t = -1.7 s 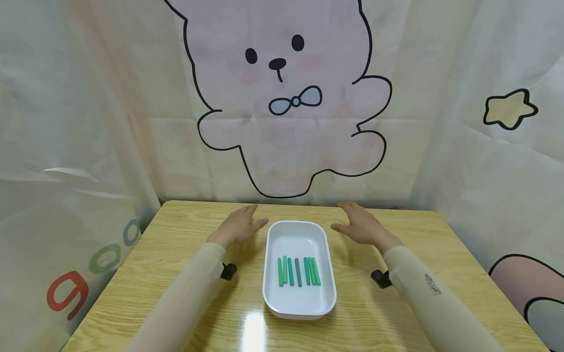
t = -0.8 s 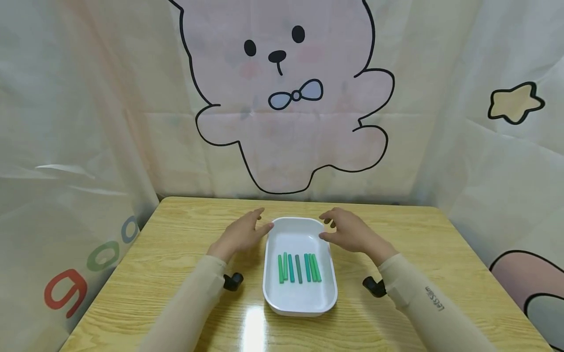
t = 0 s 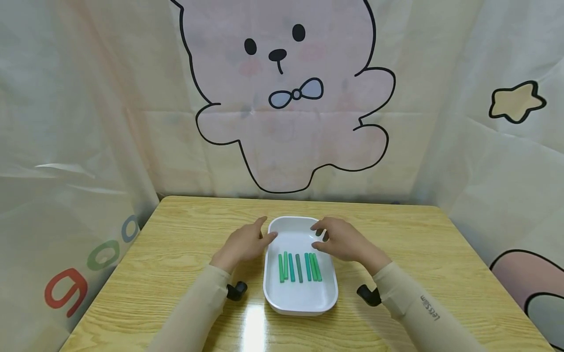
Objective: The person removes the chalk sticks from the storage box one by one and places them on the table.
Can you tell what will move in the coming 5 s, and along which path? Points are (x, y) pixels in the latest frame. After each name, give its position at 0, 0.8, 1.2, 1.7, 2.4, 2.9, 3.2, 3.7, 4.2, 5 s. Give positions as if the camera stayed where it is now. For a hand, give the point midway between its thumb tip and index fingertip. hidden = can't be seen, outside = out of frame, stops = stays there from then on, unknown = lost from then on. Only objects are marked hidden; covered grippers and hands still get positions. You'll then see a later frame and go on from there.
green chalk stick: (318, 267) (318, 267) (318, 267) (318, 267) (318, 265) (317, 265) (316, 264) (315, 262) (315, 261) (317, 252)
right hand: (317, 240) (313, 254) (315, 259) (316, 268) (318, 269) (318, 269) (317, 268) (318, 264) stops

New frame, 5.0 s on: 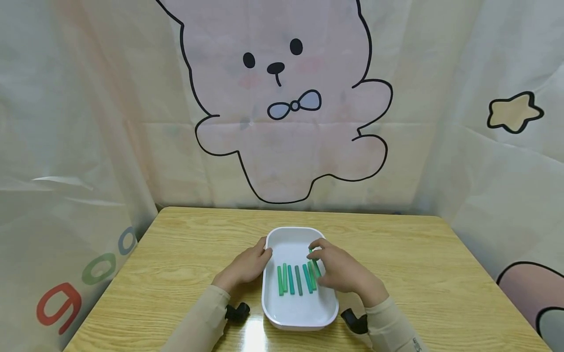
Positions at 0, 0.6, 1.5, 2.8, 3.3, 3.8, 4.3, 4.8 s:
green chalk stick: (316, 263) (318, 257) (329, 246) (338, 248) (340, 251) (340, 254) stops
right hand: (317, 271) (319, 264) (330, 254) (340, 252) (341, 255) stops

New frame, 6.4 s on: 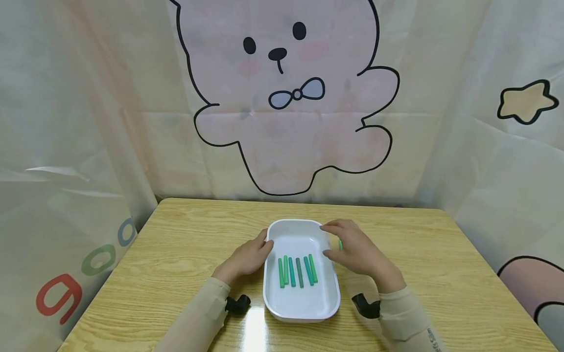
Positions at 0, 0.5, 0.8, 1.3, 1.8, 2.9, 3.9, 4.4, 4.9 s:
green chalk stick: (313, 268) (313, 268) (313, 268) (313, 268) (313, 268) (314, 267) (316, 254) (321, 247) (327, 242)
right hand: (327, 241) (320, 246) (316, 250) (314, 259) (313, 266) (314, 270) (317, 255) (323, 248) (329, 243)

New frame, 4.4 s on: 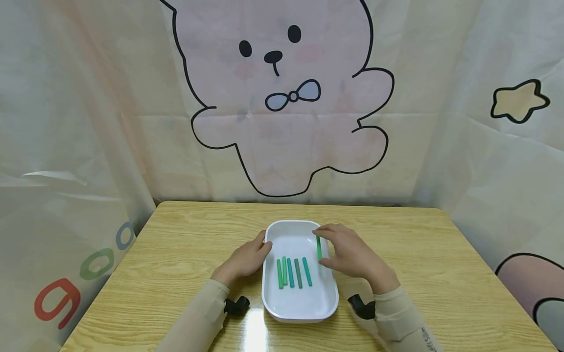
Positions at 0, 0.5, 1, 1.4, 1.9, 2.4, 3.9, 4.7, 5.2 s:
green chalk stick: (319, 247) (324, 243) (330, 241) (336, 239) (341, 241) (344, 244) (347, 251) stops
right hand: (320, 249) (327, 243) (332, 241) (339, 239) (343, 241) (347, 243) (349, 252) (346, 242) (341, 239)

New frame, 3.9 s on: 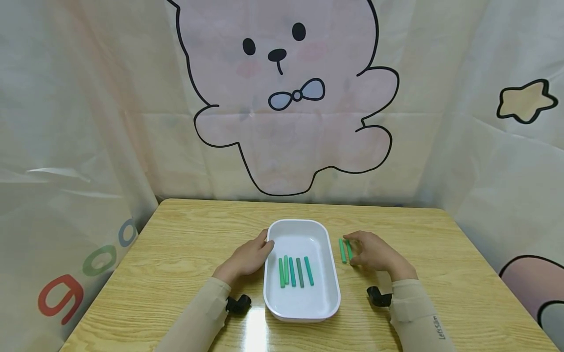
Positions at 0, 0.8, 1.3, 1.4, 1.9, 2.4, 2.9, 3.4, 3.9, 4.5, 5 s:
right hand: (351, 252) (349, 242) (344, 239) (342, 239) (333, 242) (326, 246) (320, 253) (314, 259) (311, 266) (310, 272) unknown

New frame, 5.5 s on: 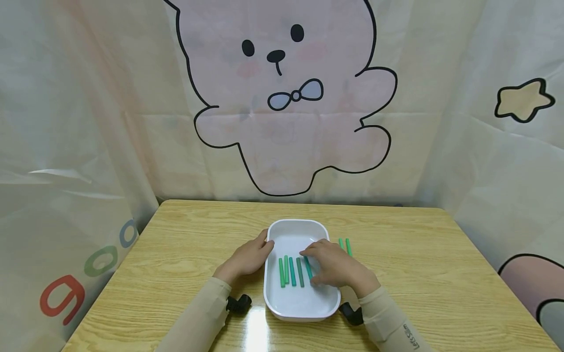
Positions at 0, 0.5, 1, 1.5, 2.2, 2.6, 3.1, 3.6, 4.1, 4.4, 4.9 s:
teal chalk stick: (309, 269) (309, 264) (309, 260) (312, 256) (316, 251) (320, 248) (325, 244) (330, 241) (335, 240) (340, 240) (344, 240)
right hand: (310, 271) (309, 266) (311, 261) (314, 258) (318, 253) (321, 250) (327, 245) (332, 243) (337, 241) (341, 240) (347, 239)

